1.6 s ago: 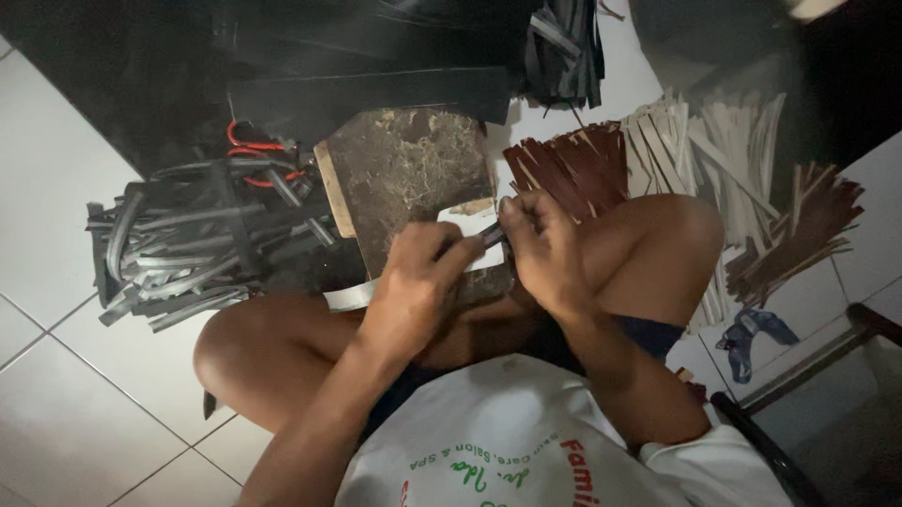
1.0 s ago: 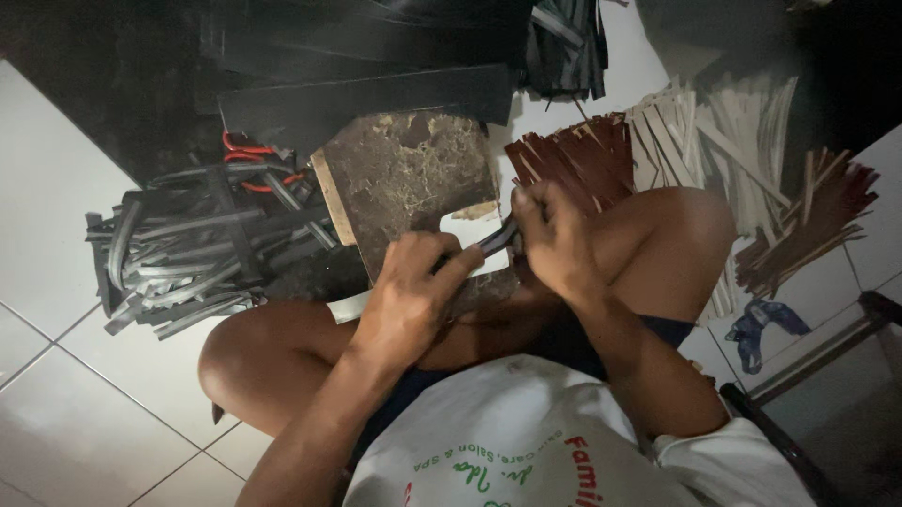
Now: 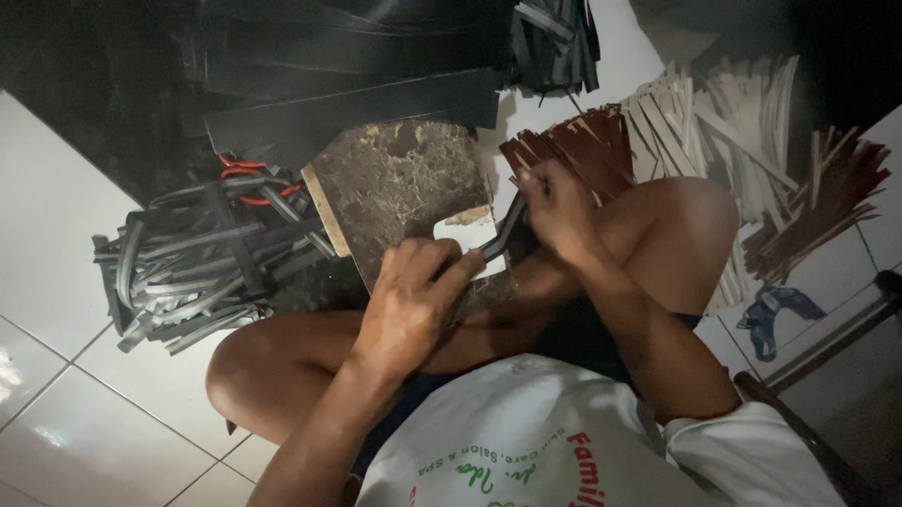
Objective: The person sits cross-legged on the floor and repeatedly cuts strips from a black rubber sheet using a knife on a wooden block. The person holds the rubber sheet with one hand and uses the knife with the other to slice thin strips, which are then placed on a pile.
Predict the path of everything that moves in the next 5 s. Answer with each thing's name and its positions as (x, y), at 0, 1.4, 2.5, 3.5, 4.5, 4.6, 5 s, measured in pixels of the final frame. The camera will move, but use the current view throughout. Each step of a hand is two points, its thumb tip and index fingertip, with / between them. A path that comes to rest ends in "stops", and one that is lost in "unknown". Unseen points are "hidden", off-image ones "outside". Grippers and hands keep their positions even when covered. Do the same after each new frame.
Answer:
black rubber strip: (503, 232) (516, 216) hidden hidden hidden hidden hidden
black rubber strip: hidden hidden hidden (399, 272) (425, 290) (425, 288) (433, 288)
left hand: (482, 306)/(479, 256) (479, 292)/(498, 250) outside (365, 311)/(360, 297) (449, 294)/(453, 260) (451, 296)/(455, 265) (443, 310)/(460, 270)
right hand: (523, 172)/(526, 180) (531, 143)/(540, 152) outside (494, 268)/(482, 262) (503, 278)/(487, 255) (503, 269)/(486, 246) (514, 264)/(488, 255)

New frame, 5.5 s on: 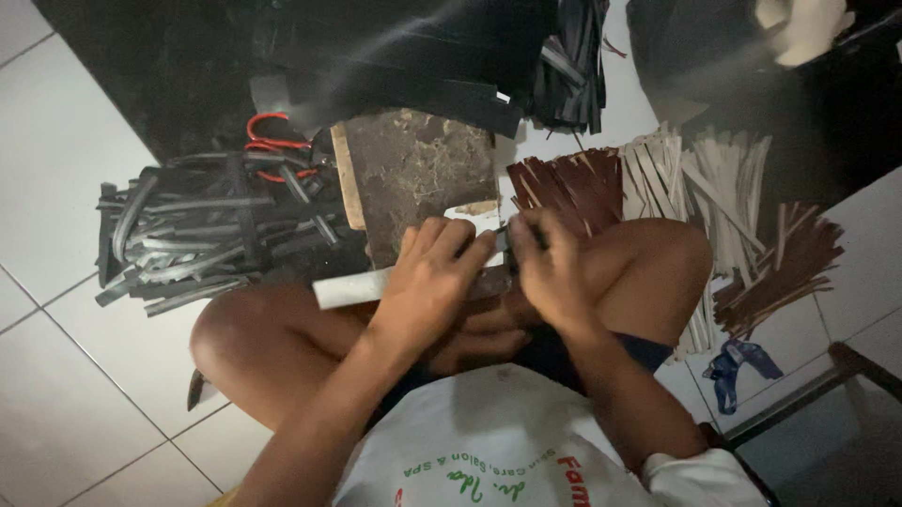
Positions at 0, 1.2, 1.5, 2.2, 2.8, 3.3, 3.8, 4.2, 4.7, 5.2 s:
black rubber strip: (451, 262) (515, 234) (526, 228) (541, 216) (668, 200) (488, 250) (473, 252) (471, 250) (485, 241) (497, 235)
left hand: (473, 272)/(490, 235) (477, 265)/(501, 231) (487, 268)/(511, 232) (491, 273)/(514, 233) (562, 256)/(561, 223) (448, 284)/(470, 237) (468, 274)/(479, 242) (453, 280)/(476, 244) (475, 261)/(499, 231) (464, 258)/(491, 229)
right hand: (515, 222)/(512, 220) (547, 183)/(543, 197) (554, 177)/(552, 194) (574, 166)/(576, 177) (741, 247)/(755, 215) (537, 253)/(532, 233) (514, 249)/(503, 230) (513, 250)/(498, 241) (516, 217)/(513, 221) (523, 205)/(518, 214)

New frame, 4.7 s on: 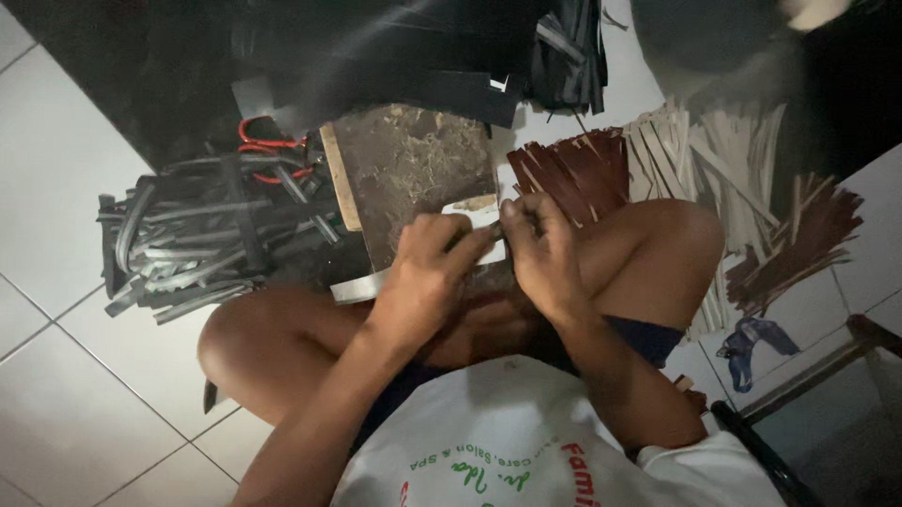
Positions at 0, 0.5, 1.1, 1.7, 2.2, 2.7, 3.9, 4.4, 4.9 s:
black rubber strip: (479, 239) (491, 231) (504, 223) (512, 216) (517, 210) (528, 202) hidden hidden hidden
left hand: (469, 261)/(490, 230) (458, 258)/(483, 229) (476, 256)/(492, 220) (490, 263)/(499, 220) (480, 257)/(502, 222) (483, 255)/(508, 224) (388, 88)/(352, 30) (389, 110)/(400, 52) (398, 106)/(412, 52)
right hand: (509, 212)/(507, 215) (516, 198)/(512, 207) (527, 184)/(524, 194) (532, 172)/(532, 179) (534, 166)/(538, 174) (541, 151)/(548, 163) outside outside unknown

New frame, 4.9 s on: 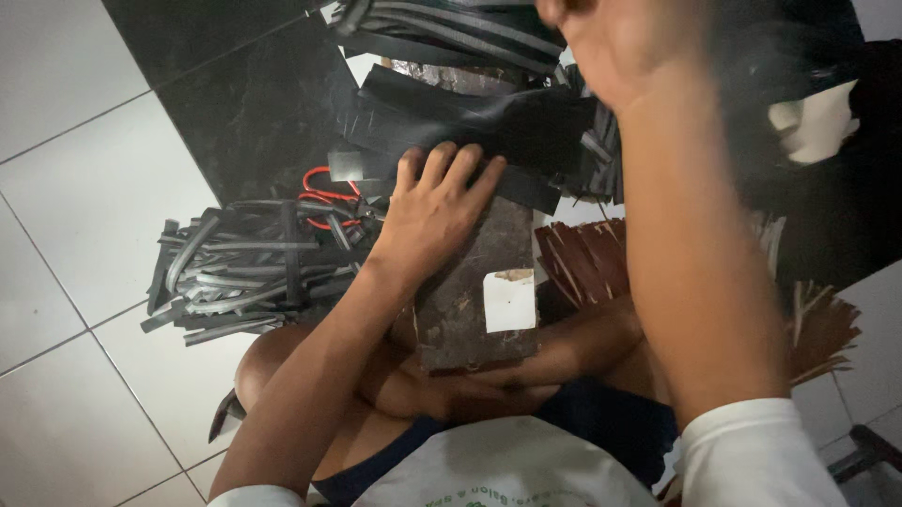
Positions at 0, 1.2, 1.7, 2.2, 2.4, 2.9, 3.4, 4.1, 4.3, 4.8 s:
black rubber strip: hidden (459, 309) (470, 322) (486, 324) (493, 324) (518, 314) (546, 306) (558, 294) (560, 292) (565, 292)
left hand: (475, 197)/(495, 159) (494, 334)/(503, 303) (509, 333)/(520, 309) (510, 342)/(528, 312) (519, 332)/(537, 308) (509, 333)/(530, 309) (517, 333)/(535, 306) (523, 331)/(544, 307) (523, 331)/(546, 308) (534, 337)/(553, 308)

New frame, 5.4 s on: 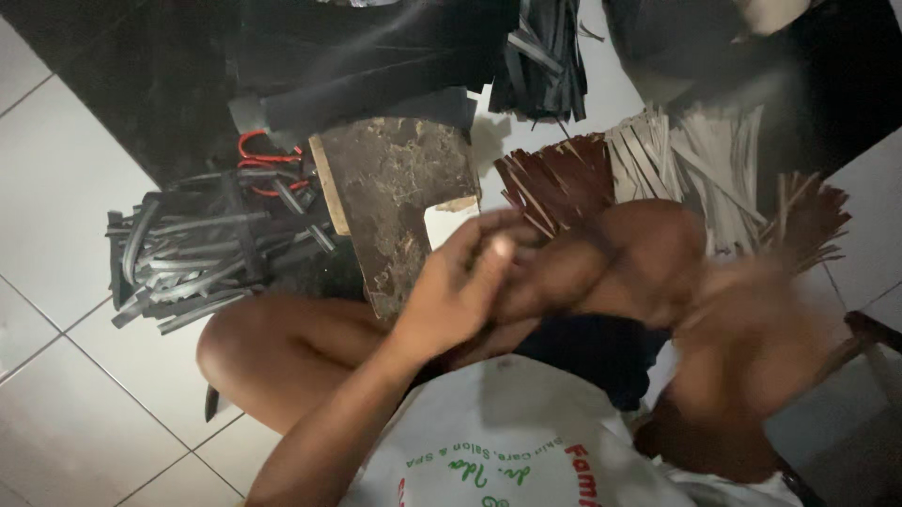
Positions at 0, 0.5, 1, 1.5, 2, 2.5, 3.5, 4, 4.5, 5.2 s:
black rubber strip: (599, 246) (435, 247) (436, 244) (438, 242) (456, 235) (463, 231) (481, 223) (487, 216) (488, 209) (510, 201)
left hand: (509, 247)/(508, 214) (397, 268)/(403, 208) (438, 262)/(438, 236) (424, 270)/(440, 236) (441, 259)/(454, 231) (435, 257)/(452, 230) (437, 254)/(454, 228) (444, 260)/(455, 229) (442, 259)/(459, 228) (468, 262)/(480, 234)
right hand: (660, 322)/(664, 292) (483, 248)/(476, 226) (470, 240)/(457, 224) (485, 238)/(462, 227) (483, 206)/(481, 212) (491, 197)/(490, 203) (503, 177)/(504, 184) (507, 173)/(512, 180) (505, 161)/(513, 170) (540, 132)/(548, 141)

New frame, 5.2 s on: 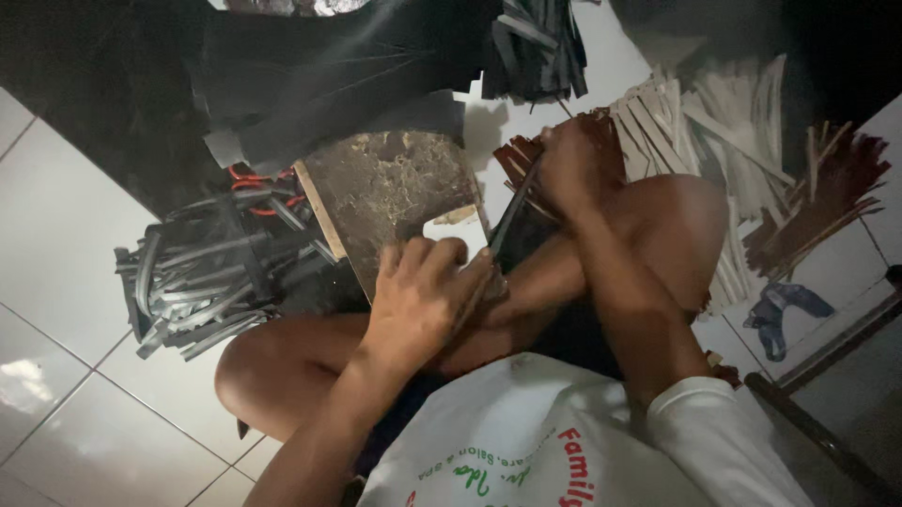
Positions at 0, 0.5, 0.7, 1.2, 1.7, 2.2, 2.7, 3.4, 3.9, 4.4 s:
black rubber strip: (516, 206) (570, 148) outside outside hidden hidden hidden hidden hidden hidden
black rubber strip: hidden hidden hidden (363, 128) (407, 269) (415, 282) (413, 284) (432, 278) (458, 262) (485, 242)
left hand: (476, 285)/(486, 254) (445, 241)/(440, 221) (218, 103)/(188, 67) (316, 147)/(313, 92) (394, 305)/(386, 281) (423, 290)/(435, 256) (417, 308)/(437, 267) (436, 294)/(453, 259) (437, 294)/(452, 259) (443, 288)/(457, 253)
right hand: (543, 120)/(552, 128) outside/(725, 2) outside (424, 97)/(400, 55) (465, 268)/(450, 265) (477, 259)/(463, 235) (485, 259)/(465, 251) (482, 227)/(485, 229) (492, 209)/(489, 217) (506, 184)/(506, 193)

